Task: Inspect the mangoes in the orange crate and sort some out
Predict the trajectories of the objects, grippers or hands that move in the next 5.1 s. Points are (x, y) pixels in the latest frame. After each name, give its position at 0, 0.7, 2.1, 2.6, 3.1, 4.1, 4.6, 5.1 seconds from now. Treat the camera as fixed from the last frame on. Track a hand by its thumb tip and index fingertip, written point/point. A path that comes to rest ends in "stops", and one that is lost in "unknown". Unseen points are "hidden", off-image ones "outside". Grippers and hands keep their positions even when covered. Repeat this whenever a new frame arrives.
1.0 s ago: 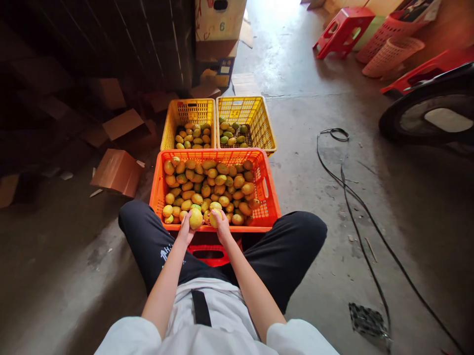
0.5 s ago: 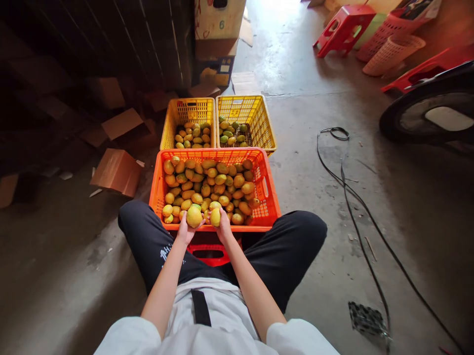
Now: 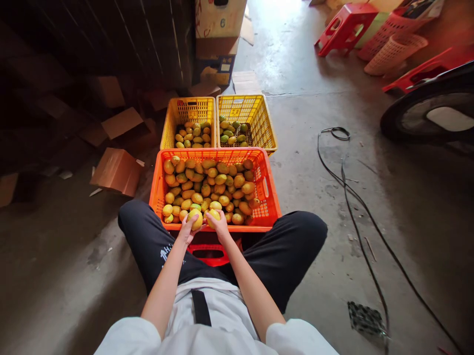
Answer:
small yellow mango: (213, 218) (215, 217) (215, 217) (216, 216) (215, 216) (224, 214) (220, 215) (219, 213)
left hand: (199, 213)/(194, 212) (193, 208)/(197, 209) (187, 208)/(193, 208) (195, 212)/(191, 209) (192, 208)/(192, 207) (187, 208)/(191, 208) (187, 208)/(193, 207) (195, 212)/(191, 209)
right hand: (206, 213)/(213, 212) (218, 205)/(214, 211) (218, 207)/(213, 208) (211, 210)/(216, 209) (214, 208)/(214, 211) (230, 205)/(222, 208) (225, 203)/(217, 207) (215, 208)/(221, 208)

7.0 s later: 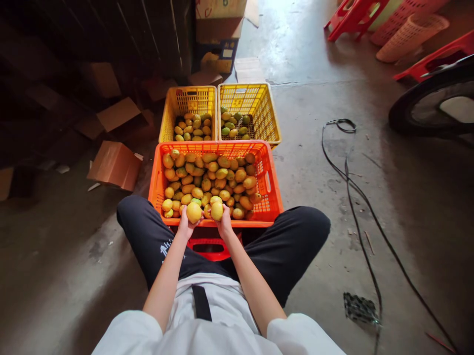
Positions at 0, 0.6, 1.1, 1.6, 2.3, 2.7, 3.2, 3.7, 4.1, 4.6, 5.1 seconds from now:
left hand: (184, 205)/(197, 206) (195, 205)/(194, 205) (185, 203)/(195, 205) (196, 204)/(189, 204) (187, 203)/(195, 206) (194, 203)/(192, 205) (193, 206)/(190, 204) (186, 205)/(196, 205) (196, 205)/(193, 206) (192, 204)/(192, 205) (186, 204)/(196, 203)
right hand: (221, 200)/(214, 205) (210, 205)/(215, 204) (215, 203)/(216, 206) (212, 205)/(219, 203) (220, 201)/(216, 204) (209, 206)/(218, 205) (216, 202)/(213, 205) (216, 202)/(215, 204) (207, 207)/(215, 205) (212, 205)/(214, 207) (217, 202)/(212, 203)

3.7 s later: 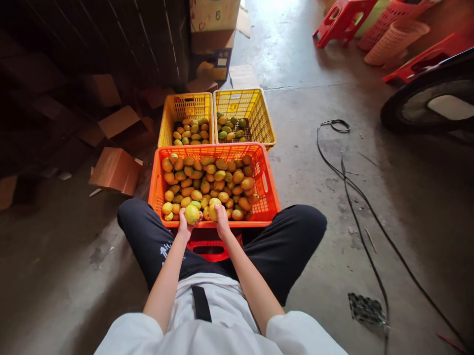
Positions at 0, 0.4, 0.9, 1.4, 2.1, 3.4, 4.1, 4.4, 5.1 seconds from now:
left hand: (185, 207)/(195, 207) (195, 206)/(192, 208) (191, 206)/(191, 207) (186, 206)/(195, 205) (194, 209)/(194, 209) (200, 211)/(195, 210) (193, 206)/(196, 206) (202, 212)/(200, 210) (195, 207)/(196, 207)
right hand: (215, 203)/(214, 205) (205, 208)/(214, 206) (210, 206)/(212, 208) (215, 203)/(211, 204) (216, 203)/(214, 207) (212, 207)/(218, 206) (217, 201)/(216, 205) (211, 205)/(216, 205) (216, 202)/(212, 206)

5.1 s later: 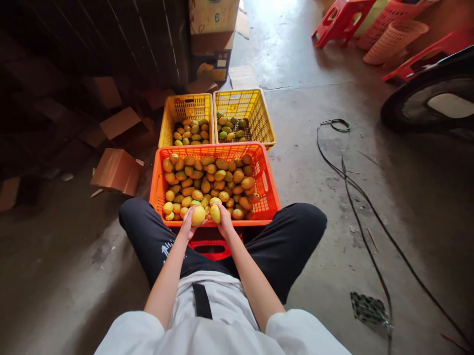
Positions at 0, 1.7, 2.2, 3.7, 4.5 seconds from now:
small yellow mango: (216, 214) (226, 177) hidden hidden hidden
left hand: (195, 206)/(197, 206) (191, 207)/(196, 206) (188, 207)/(195, 208) (198, 183)/(202, 176) (198, 190)/(204, 186)
right hand: (216, 201)/(212, 205) (231, 163)/(227, 165) (211, 211)/(211, 216) (215, 216)/(215, 219) (214, 218)/(213, 221)

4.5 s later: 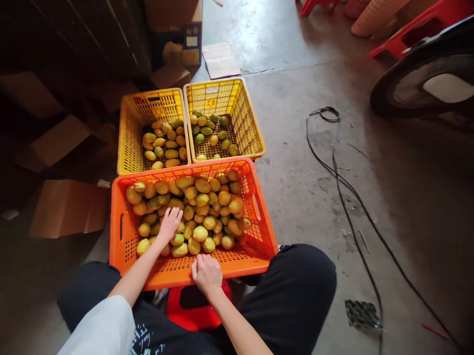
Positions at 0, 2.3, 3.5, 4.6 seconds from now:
oval pale yellow mango: hidden hidden (197, 245) (203, 261)
left hand: (176, 223)/(184, 215) (182, 255)/(176, 244) (180, 252)/(172, 244) unknown

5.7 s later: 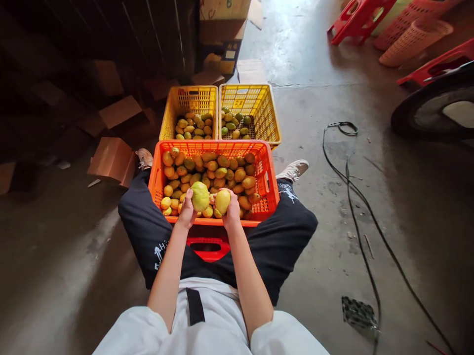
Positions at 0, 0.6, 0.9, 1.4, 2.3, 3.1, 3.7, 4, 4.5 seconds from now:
large yellow-green mango: hidden (202, 197) (205, 198) (204, 198) (204, 194) (206, 192) (192, 193) (196, 194) (197, 195)
right hand: (228, 187)/(220, 190) (220, 188)/(222, 189) (227, 188)/(220, 188) (228, 184)/(228, 187) (229, 182)/(221, 184) (233, 181)/(227, 182) (233, 185)/(227, 186) (224, 187)/(226, 187) (220, 187)/(220, 189)

